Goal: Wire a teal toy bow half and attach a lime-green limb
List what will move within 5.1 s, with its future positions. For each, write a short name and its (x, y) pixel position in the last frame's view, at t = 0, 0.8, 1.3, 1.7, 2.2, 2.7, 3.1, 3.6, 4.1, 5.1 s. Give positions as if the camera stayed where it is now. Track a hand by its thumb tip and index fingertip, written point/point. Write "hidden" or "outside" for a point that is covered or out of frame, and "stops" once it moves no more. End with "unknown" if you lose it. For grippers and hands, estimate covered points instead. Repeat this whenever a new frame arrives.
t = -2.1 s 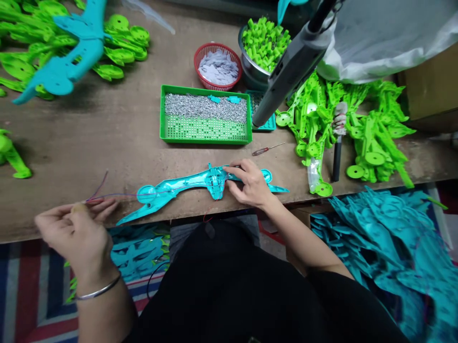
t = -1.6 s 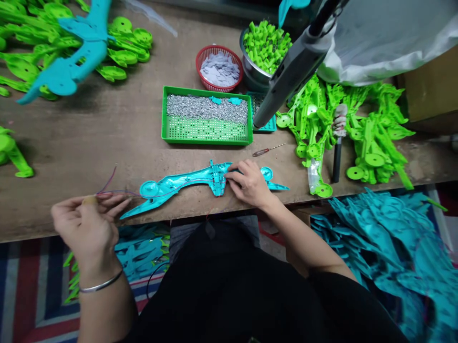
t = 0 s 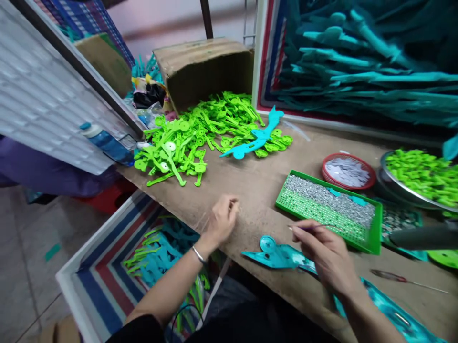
thin red and blue wire: (301, 229) (336, 251) (314, 249) (316, 252) (322, 258) (301, 246) (265, 236) (266, 235) (265, 233) (272, 238)
lime-green bow limb: (200, 170) (220, 202) (240, 224) (246, 222) (255, 224) (253, 230) (250, 228) (250, 229) (250, 230) (254, 229)
left hand: (233, 203)/(235, 201) (213, 209)/(215, 197) (240, 231)/(261, 221) (245, 231)/(266, 234) (253, 242)/(274, 237) (270, 264)/(271, 240) (259, 240)/(255, 243) (245, 237)/(243, 226) (251, 234)/(241, 222) (263, 236)/(252, 229)
right hand: (290, 227)/(289, 229) (315, 244)/(313, 247) (307, 242)/(302, 246) (306, 244)/(301, 247) (309, 248)/(305, 252) (287, 242)/(283, 243) (265, 241)/(258, 238) (260, 234)/(259, 237) (260, 235)/(256, 238) (265, 239)/(260, 234)

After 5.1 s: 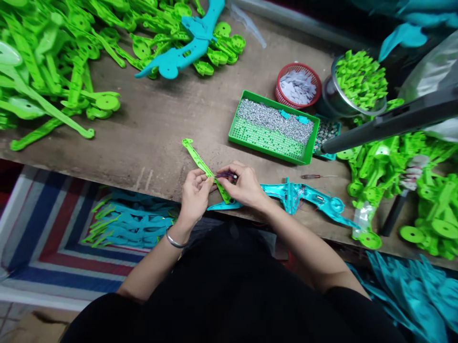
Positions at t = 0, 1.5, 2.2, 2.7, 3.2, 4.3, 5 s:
thin red and blue wire: (226, 175) (213, 178) (211, 168) (206, 170) hidden (202, 162) (202, 160)
left hand: (216, 176)/(206, 172) (215, 180)/(208, 172) (213, 179)/(205, 167) (209, 170)/(202, 167) (208, 170)/(202, 168) (207, 168)/(199, 161) (206, 169)/(199, 160)
right hand: (220, 178)/(215, 175) (220, 182)/(211, 179) (210, 165)/(204, 168) (208, 165)/(197, 170) (187, 167)/(178, 166) (200, 159)/(192, 160) (201, 159)/(190, 155)

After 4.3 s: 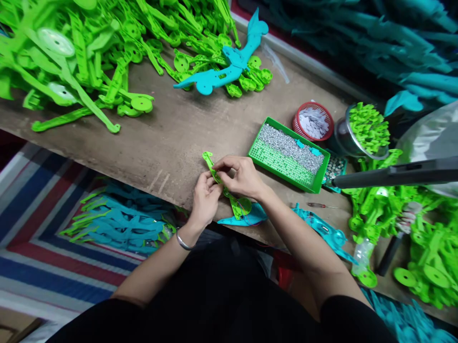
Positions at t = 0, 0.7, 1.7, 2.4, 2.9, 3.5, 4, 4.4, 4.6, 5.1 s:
thin red and blue wire: (222, 175) (222, 173) (221, 183) (231, 197) (231, 196) (232, 196) stops
left hand: (226, 182)/(218, 173) (224, 182)/(218, 172) (226, 183)/(217, 175) (233, 191)/(218, 175) (234, 191)/(218, 176) (235, 195)/(218, 175) (234, 195)/(217, 174) (233, 195)/(213, 169) (231, 195)/(217, 170) (226, 208)/(234, 202)
right hand: (221, 172)/(213, 171) (221, 172)/(213, 167) (225, 175)/(215, 167) (236, 207)/(230, 202) (236, 207)/(228, 206) (236, 206)/(230, 206) (241, 202)/(237, 204) stops

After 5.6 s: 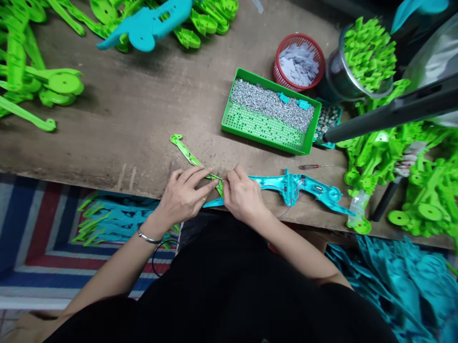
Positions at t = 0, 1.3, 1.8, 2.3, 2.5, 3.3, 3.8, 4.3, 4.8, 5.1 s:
left hand: (206, 192)/(218, 183) (215, 193)/(220, 182) (215, 193)/(220, 182) (216, 192)/(220, 182) (216, 192)/(221, 182) (220, 197)/(222, 183) stops

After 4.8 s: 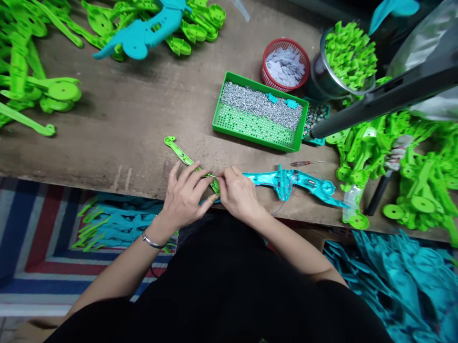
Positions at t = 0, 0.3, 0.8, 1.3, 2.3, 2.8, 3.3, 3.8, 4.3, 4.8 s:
thin red and blue wire: (215, 177) (215, 176) (214, 178) (213, 177) (220, 180) (227, 184) (231, 180) (239, 176) (240, 177) (251, 175)
left hand: (215, 194)/(216, 180) (215, 194)/(215, 179) (215, 195)/(215, 179) (214, 194)/(216, 182) (216, 194)/(217, 179) (223, 201)/(227, 182) (230, 200)/(233, 180) (232, 198)/(241, 180) stops
right hand: (219, 177)/(216, 178) (219, 177)/(217, 178) (218, 179)/(217, 180) (218, 179)/(217, 183) (224, 185)/(222, 185) (233, 183)/(229, 186) (238, 179)/(236, 181) (252, 178)/(244, 180) (251, 177)/(244, 182) (265, 175)/(258, 177)

